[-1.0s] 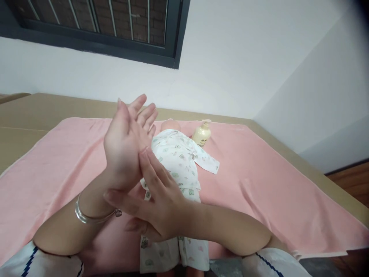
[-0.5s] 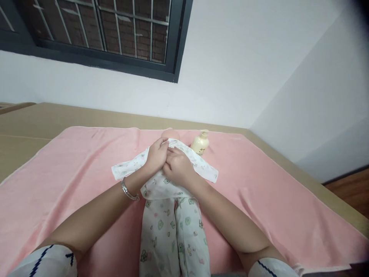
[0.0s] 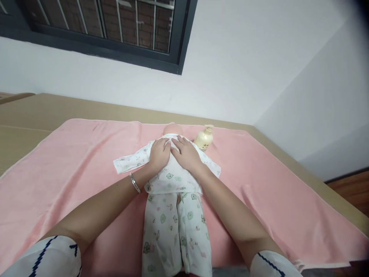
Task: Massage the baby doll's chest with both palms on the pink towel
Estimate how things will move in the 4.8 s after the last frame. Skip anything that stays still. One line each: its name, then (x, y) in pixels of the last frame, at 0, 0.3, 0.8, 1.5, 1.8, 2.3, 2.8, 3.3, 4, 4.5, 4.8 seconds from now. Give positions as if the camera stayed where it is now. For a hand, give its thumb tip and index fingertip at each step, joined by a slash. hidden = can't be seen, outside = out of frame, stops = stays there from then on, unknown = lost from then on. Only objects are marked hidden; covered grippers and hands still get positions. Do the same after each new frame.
left hand: (169, 141)/(172, 140) (167, 141)/(172, 142) (168, 142)/(171, 140) (171, 144)/(171, 144) (172, 150)/(173, 151) (170, 145)/(169, 146) (173, 148)/(171, 146) (175, 148)/(173, 143) (173, 149)/(172, 150) (173, 145)/(172, 143) (173, 148)/(171, 146)
right hand: (171, 148)/(171, 139) (169, 152)/(166, 142) (176, 149)/(177, 150) (176, 148)/(175, 151) (178, 144)/(176, 146) (176, 145)/(176, 140) (177, 145)/(175, 146) (178, 144)/(176, 148) (179, 143)/(175, 147) (178, 145)/(173, 142) (178, 145)/(174, 143)

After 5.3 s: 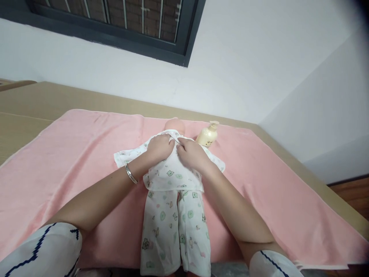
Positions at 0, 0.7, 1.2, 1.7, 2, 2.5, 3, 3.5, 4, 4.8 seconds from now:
left hand: (172, 138)/(171, 141) (173, 141)/(172, 143) (172, 139)/(170, 142) (174, 139)/(171, 143) (174, 138)/(171, 141) (173, 138)/(171, 143) (174, 140)/(173, 141) stops
right hand: (180, 143)/(177, 146) (179, 142)/(175, 145) (180, 143)/(177, 146) (180, 140)/(176, 134) (180, 139)/(176, 134) (180, 140)/(176, 137) (181, 142)/(179, 145) (182, 141)/(180, 145) (181, 140)/(178, 140) (180, 143)/(180, 140)

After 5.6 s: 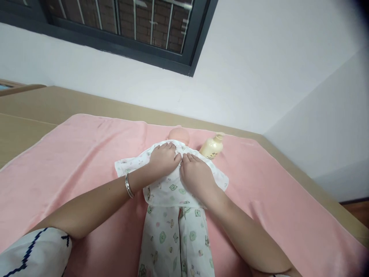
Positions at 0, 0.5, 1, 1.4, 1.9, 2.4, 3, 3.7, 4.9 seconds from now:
right hand: (183, 163)/(182, 157) (184, 158)/(181, 157) (186, 153)/(182, 154) (184, 153)/(179, 150) (180, 159)/(180, 149) unknown

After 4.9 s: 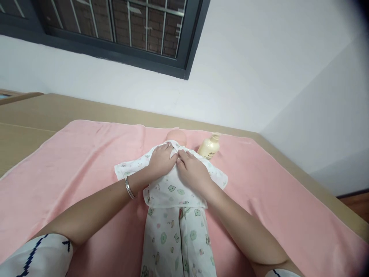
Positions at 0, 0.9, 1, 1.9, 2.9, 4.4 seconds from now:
left hand: (175, 152)/(173, 147) (177, 160)/(178, 151) (177, 156)/(178, 151) stops

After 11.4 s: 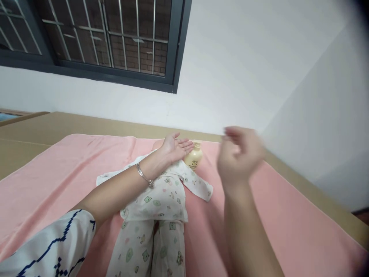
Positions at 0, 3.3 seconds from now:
left hand: (181, 135)/(188, 139) (141, 157)/(151, 146)
right hand: (221, 137)/(217, 128) (86, 231)/(125, 164)

